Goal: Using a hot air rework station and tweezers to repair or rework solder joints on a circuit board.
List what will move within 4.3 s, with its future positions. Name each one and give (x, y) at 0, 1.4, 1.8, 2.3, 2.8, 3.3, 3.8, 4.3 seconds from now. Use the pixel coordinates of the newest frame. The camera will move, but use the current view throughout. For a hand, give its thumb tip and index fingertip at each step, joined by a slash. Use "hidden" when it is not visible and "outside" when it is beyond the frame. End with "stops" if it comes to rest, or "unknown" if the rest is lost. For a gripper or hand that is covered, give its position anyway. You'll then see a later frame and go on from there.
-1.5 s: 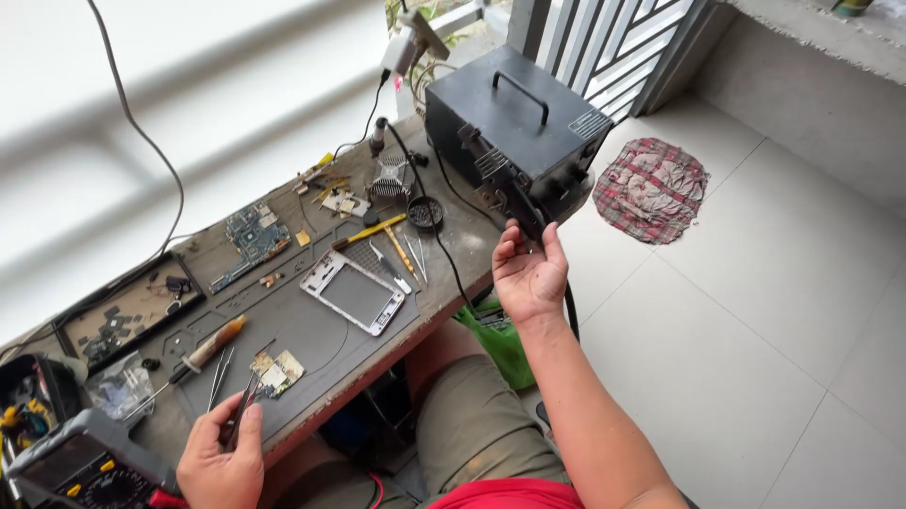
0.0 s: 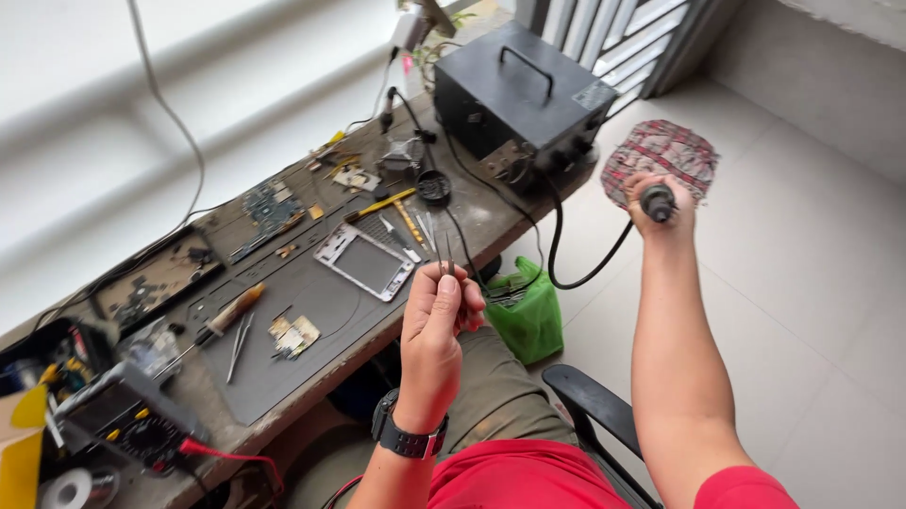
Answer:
black hot air gun handpiece: (657, 202) (643, 235) (642, 232) (609, 185) (509, 212) (505, 226) (469, 237) (475, 248)
dark fine-tipped tweezers: (443, 263) (520, 223) (485, 219) (488, 250) hidden hidden hidden hidden
left hand: (445, 278)/(462, 276) (527, 230)/(531, 224) (493, 227)/(504, 227) (494, 260)/(480, 223) (538, 245)/(516, 225) (549, 250)/(530, 239) (525, 234)/(523, 237) (524, 245)/(524, 248)
right hand: (662, 169)/(655, 176) (723, 188)/(694, 189) (728, 193)/(701, 194) (693, 186)/(675, 183) (583, 226)/(573, 222) (573, 238)/(565, 231) (608, 194)/(603, 198) (589, 154)/(593, 145)

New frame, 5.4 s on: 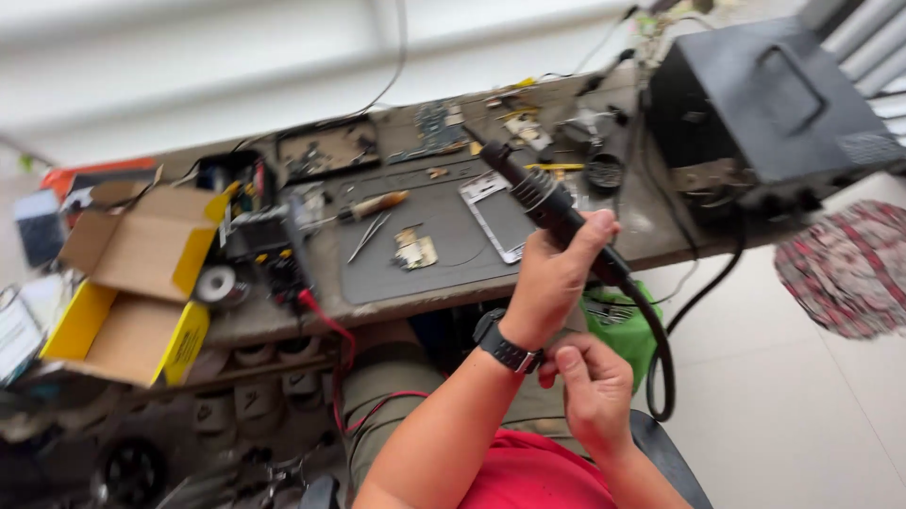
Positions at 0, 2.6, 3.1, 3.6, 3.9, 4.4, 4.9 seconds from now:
black hot air gun handpiece: (549, 206) (341, 254) (347, 252) (354, 234) (347, 247) (361, 242) (353, 239)
dark fine-tipped tweezers: hidden hidden (195, 421) (262, 369) (291, 346) (328, 317) (343, 309)
right hand: (566, 348)/(552, 365) (334, 235)/(330, 185) (339, 243)/(336, 192) (348, 223)/(343, 171) (342, 238)/(334, 187) (357, 229)/(352, 174) (351, 233)/(346, 177)

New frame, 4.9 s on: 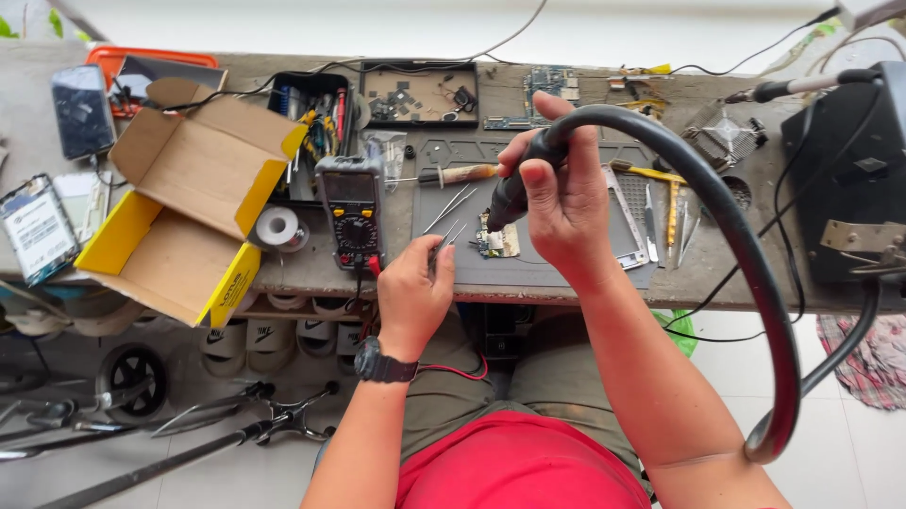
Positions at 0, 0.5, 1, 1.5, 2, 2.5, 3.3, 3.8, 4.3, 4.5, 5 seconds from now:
black hot air gun handpiece: (522, 180) (521, 185) (502, 187) (476, 198) (481, 202) (500, 203) (506, 210) (502, 213) (500, 214) (503, 209) (494, 208)
right hand: (527, 172)/(541, 103) (537, 159)/(546, 101) (511, 165)/(518, 104) (473, 182)/(477, 118) (486, 185)/(491, 118) (510, 183)/(517, 121) (517, 190)/(522, 126) (508, 201)/(513, 138) (506, 201)/(511, 136) stops

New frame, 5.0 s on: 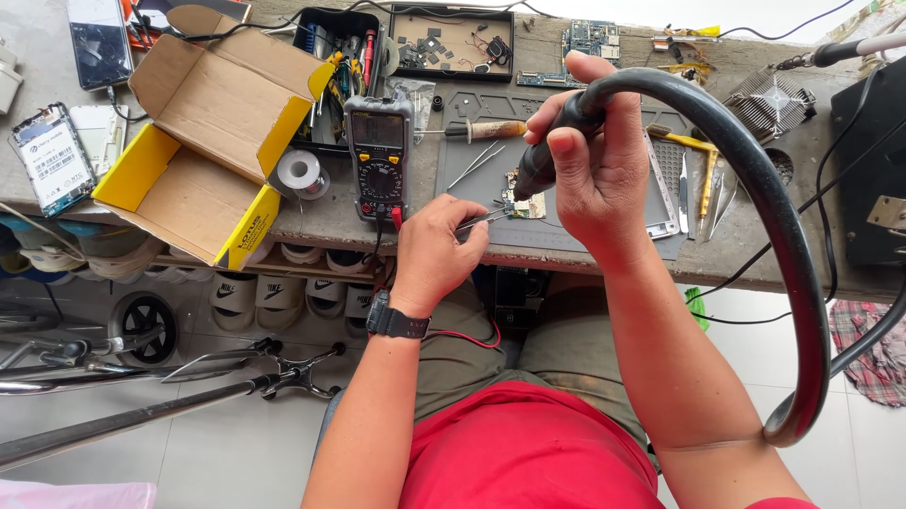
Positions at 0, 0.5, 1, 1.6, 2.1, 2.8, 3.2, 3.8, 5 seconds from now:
black hot air gun handpiece: (548, 151) (555, 154) (557, 154) (538, 143) (546, 132) (564, 144) (559, 146) (557, 149) (535, 132)
right hand: (562, 135)/(572, 68) (571, 134)/(582, 69) (573, 133)/(585, 66) (549, 113)/(561, 49) (561, 99)/(572, 39) (580, 112)/(592, 53) (573, 116)/(584, 56) (573, 121)/(583, 59) (541, 103)/(550, 39)

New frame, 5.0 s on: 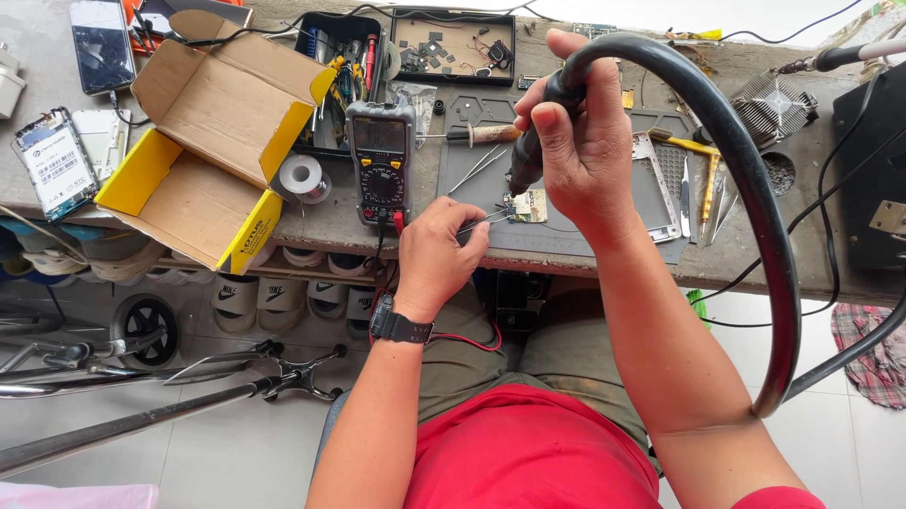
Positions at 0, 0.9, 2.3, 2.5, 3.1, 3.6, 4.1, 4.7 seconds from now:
black hot air gun handpiece: (538, 137) (538, 150) (545, 152) (549, 159) (561, 157) (567, 155) (568, 142) (537, 148)
right hand: (544, 109)/(553, 44) (549, 120)/(556, 52) (558, 119)/(567, 52) (562, 128)/(571, 62) (574, 132)/(586, 64) (581, 126)/(594, 61) (584, 105)/(599, 42) (552, 113)/(562, 49)

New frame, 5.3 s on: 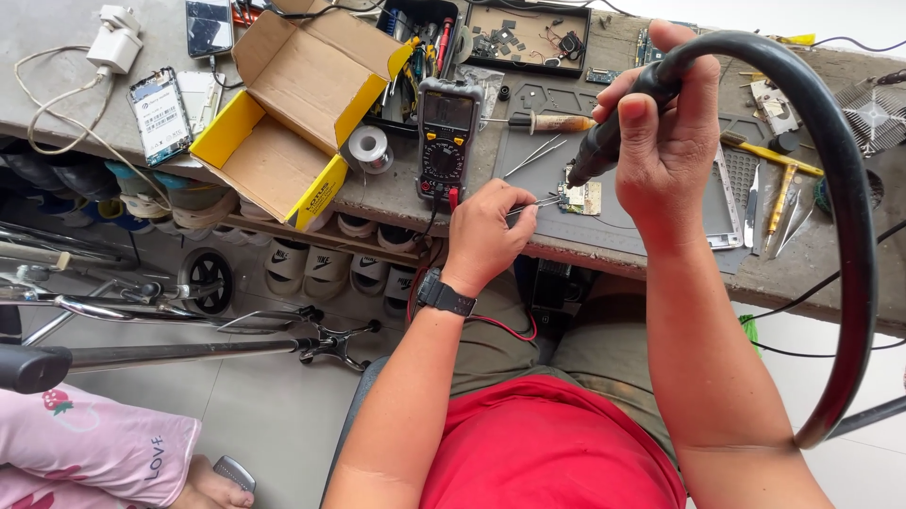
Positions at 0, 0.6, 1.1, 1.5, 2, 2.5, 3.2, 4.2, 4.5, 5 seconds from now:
black hot air gun handpiece: (609, 131) (640, 128) (629, 149) (617, 150) (637, 141) (630, 125) (633, 134) (805, 162) (783, 151) (735, 200)
right hand: (632, 100)/(652, 35) (665, 91)/(689, 30) (651, 120)/(670, 57) (639, 122)/(657, 58) (658, 109)/(684, 45) (653, 92)/(676, 37) (656, 104)/(679, 40) (895, 231)/outside (840, 231)/(847, 226) (802, 264)/(792, 242)

